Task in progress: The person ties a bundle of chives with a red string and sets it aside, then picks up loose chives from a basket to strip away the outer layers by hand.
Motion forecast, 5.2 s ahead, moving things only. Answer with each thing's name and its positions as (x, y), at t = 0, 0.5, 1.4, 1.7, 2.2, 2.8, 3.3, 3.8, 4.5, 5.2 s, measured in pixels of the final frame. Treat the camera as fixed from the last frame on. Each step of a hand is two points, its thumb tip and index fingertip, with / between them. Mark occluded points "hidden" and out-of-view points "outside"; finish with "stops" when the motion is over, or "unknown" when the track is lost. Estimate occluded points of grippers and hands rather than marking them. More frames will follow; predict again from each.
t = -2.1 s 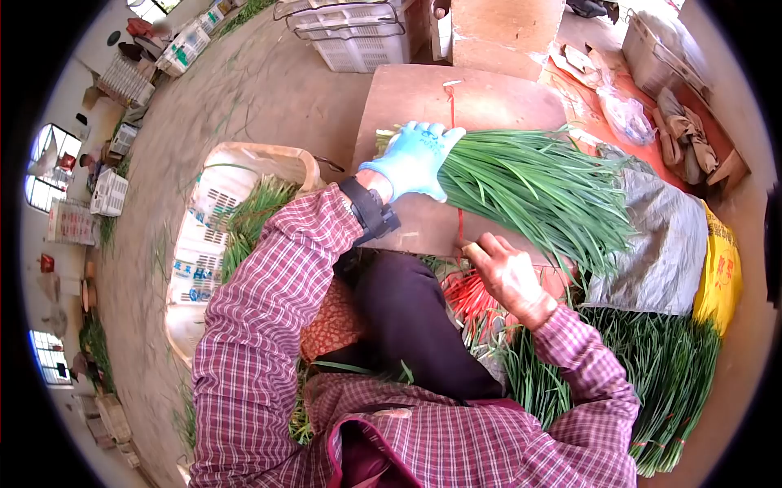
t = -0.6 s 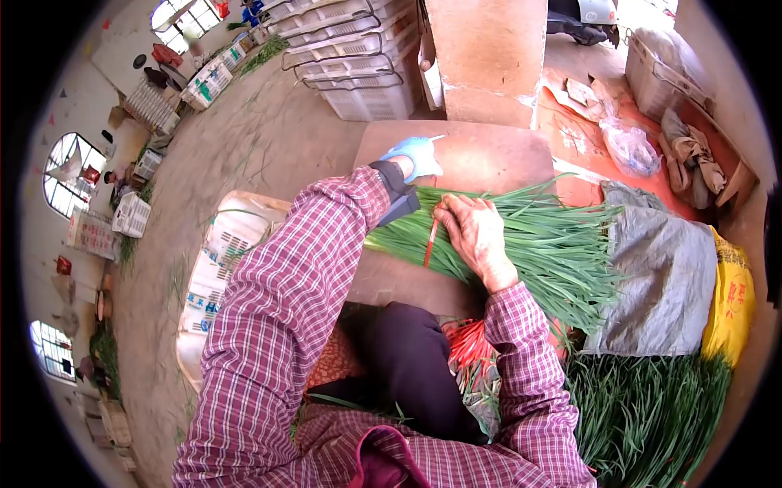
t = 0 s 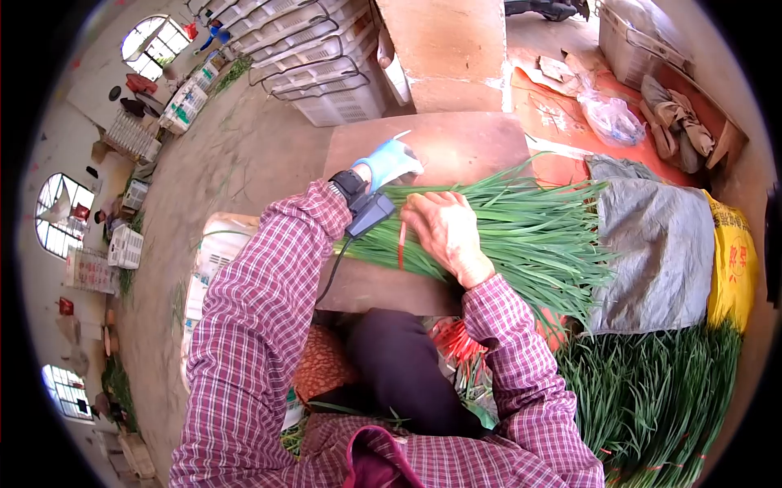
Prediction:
bundle of green chives: (483, 238) (481, 236) (452, 269) (453, 269) (448, 270) (445, 267) (430, 255) (423, 240) (427, 240) (421, 268)
red tying string: (402, 242) (403, 244) (392, 276) (392, 277) (392, 283) (391, 284) (353, 272) (367, 223) (387, 200) (375, 245)
left hand: (424, 169)/(419, 169) (421, 181)/(424, 176) (377, 246)/(380, 241) (376, 247)/(378, 242) (389, 290)/(382, 257) (388, 284)/(381, 255) (367, 277)/(369, 229) (352, 247)/(335, 209) (368, 217)/(368, 220) (320, 241)/(303, 218)
right hand: (409, 211)/(413, 206) (406, 217)/(412, 206) (384, 255)/(400, 252) (384, 257)/(402, 256) (385, 264)/(402, 259) (386, 261)/(393, 258) (340, 208)/(343, 210) (357, 170)/(359, 171) (380, 158)/(379, 162) (372, 195)/(367, 202)

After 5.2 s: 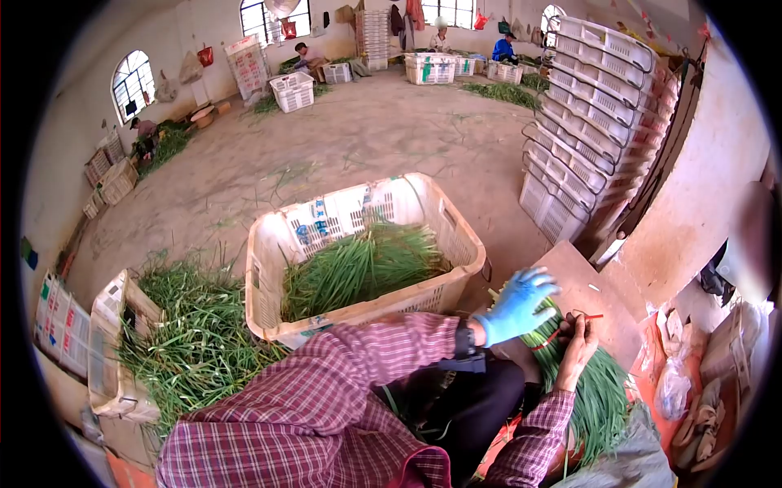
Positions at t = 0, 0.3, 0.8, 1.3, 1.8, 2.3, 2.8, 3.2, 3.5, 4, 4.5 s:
bundle of green chives: (572, 372) (581, 350) (536, 248) (609, 248) (629, 255) (633, 276) (603, 357) (589, 369) (589, 365) (593, 374) (584, 375)
red tying string: (552, 335) (570, 331) (528, 293) (562, 321) (598, 299) (582, 315) (571, 347) (558, 349) (560, 341) (560, 348) (546, 343)
left hand: (551, 308)/(557, 287) (476, 293)/(490, 324) (525, 200)/(556, 220) (571, 297)/(591, 265) (616, 280)/(618, 268) (624, 290)/(625, 279) (538, 358)/(572, 302) (526, 349)/(560, 316) (540, 356)/(565, 321) (541, 355)/(558, 322) (539, 351)/(566, 325)
right hand: (584, 313)/(573, 312) (612, 308)/(602, 302) (575, 287)/(560, 285) (597, 321)/(592, 315) (649, 291)/(639, 282) (619, 335)/(617, 323) (594, 325)/(586, 318) (585, 314)/(578, 309) (596, 311)/(591, 304) (596, 304)/(588, 299) (545, 379)/(539, 374)

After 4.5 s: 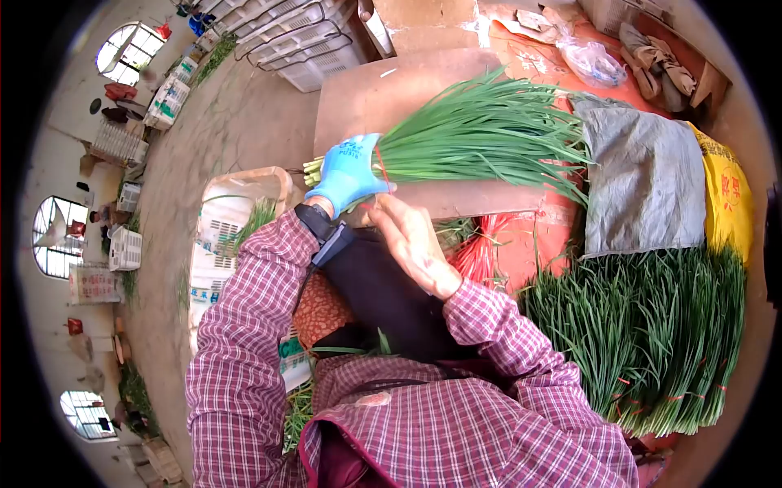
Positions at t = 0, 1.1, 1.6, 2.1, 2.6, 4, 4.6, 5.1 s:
bundle of green chives: (455, 140) (427, 175) (419, 202) (419, 248) (410, 268) (374, 212) (404, 245) (411, 262)
red tying string: (381, 165) (335, 231) (326, 255) (332, 295) (335, 300) (284, 297) (292, 290) (298, 284)
left hand: (386, 177)/(378, 132) (339, 221)/(324, 163) (335, 241)/(313, 197) (338, 277)/(323, 246) (338, 276)/(328, 247) (293, 270)/(258, 242) (366, 300)/(363, 253) (364, 301)/(396, 272)
right hand: (377, 209)/(374, 209) (504, 165)/(516, 154) (468, 213)/(480, 211) (583, 243)/(588, 246) (500, 275)/(501, 255) (588, 260)/(579, 240) (444, 302)/(421, 291) (557, 247)/(562, 239)

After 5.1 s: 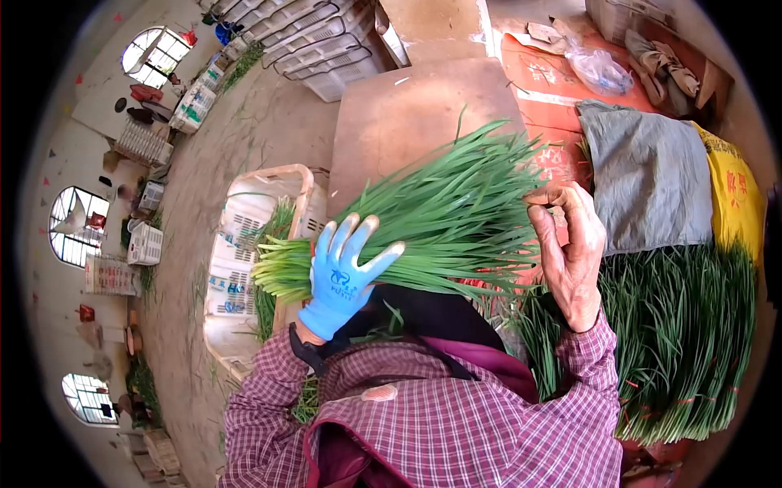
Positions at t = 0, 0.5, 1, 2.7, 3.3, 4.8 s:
left hand: (371, 276)/(399, 244) (378, 270)/(398, 237) (372, 271)/(402, 244) (380, 259)/(406, 251) (380, 259)/(406, 250) (390, 265)/(409, 254)
right hand: (536, 208)/(539, 200) (479, 242)/(481, 234) (526, 216)/(526, 211) (496, 219)/(503, 212) (502, 219)/(504, 209) (447, 235)/(447, 226)

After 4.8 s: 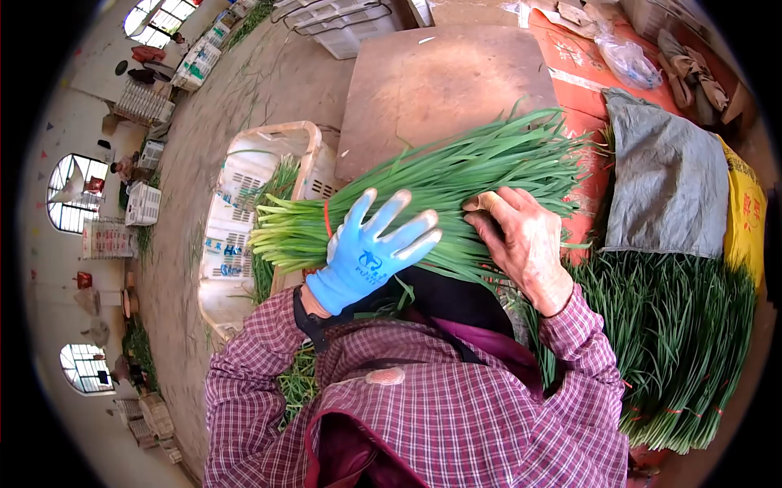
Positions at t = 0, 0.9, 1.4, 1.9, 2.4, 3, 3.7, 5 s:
bundle of green chives: (422, 201) (424, 199) (438, 208) (434, 205) (433, 204) (443, 204) (451, 202) (360, 142)
red tying string: (328, 220) (327, 219) (330, 216) (330, 215) (330, 215) (332, 217) (331, 220) (347, 270)
left hand: (407, 242)/(430, 231) (407, 243)/(431, 233) (408, 243)/(430, 236) (410, 243)/(430, 237) (411, 243)/(430, 237) (410, 243)/(432, 235) (402, 246)/(427, 236) (355, 203)/(348, 139)
right hand: (477, 216)/(479, 206) (464, 215)/(464, 203) (551, 188)/(557, 189) (530, 168)/(531, 161) (518, 168)/(520, 163) (551, 224)/(553, 219) (616, 201)/(606, 206) (419, 110)/(419, 78)

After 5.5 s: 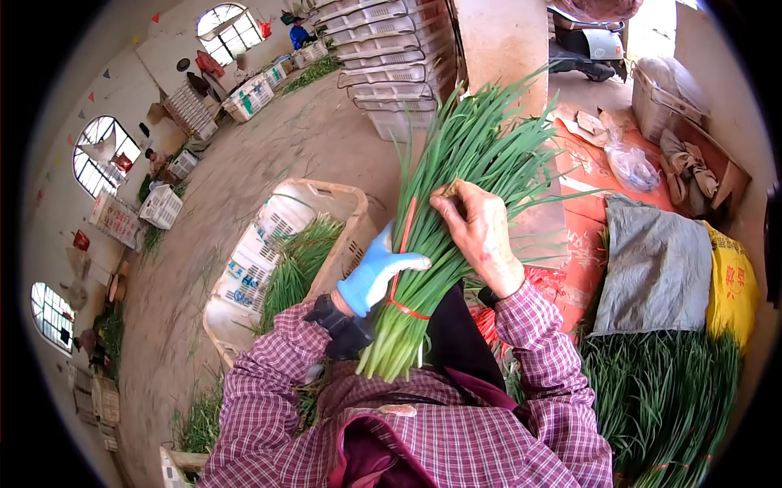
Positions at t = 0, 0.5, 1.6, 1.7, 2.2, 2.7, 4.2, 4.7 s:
bundle of green chives: (450, 220) (458, 216) (465, 225) (465, 225) (469, 226) (455, 196) (595, 414) (595, 414)
red tying string: (404, 307) (410, 310) (421, 313) (421, 313) (421, 314) (454, 247) (582, 469) (582, 469)
left hand: (427, 260)/(426, 218) (430, 257)/(431, 213) (450, 261)/(446, 213) (449, 262)/(446, 214) (446, 260)/(446, 216) (437, 194)/(450, 192) (457, 202)/(470, 197) (279, 256)/(284, 247)
right hand: (441, 197)/(451, 194) (540, 136)/(533, 138) (488, 158)/(503, 157) (484, 160)/(502, 161) (537, 117)/(548, 121) (582, 281)/(595, 267) (615, 404)/(631, 398) (538, 301)/(537, 303)

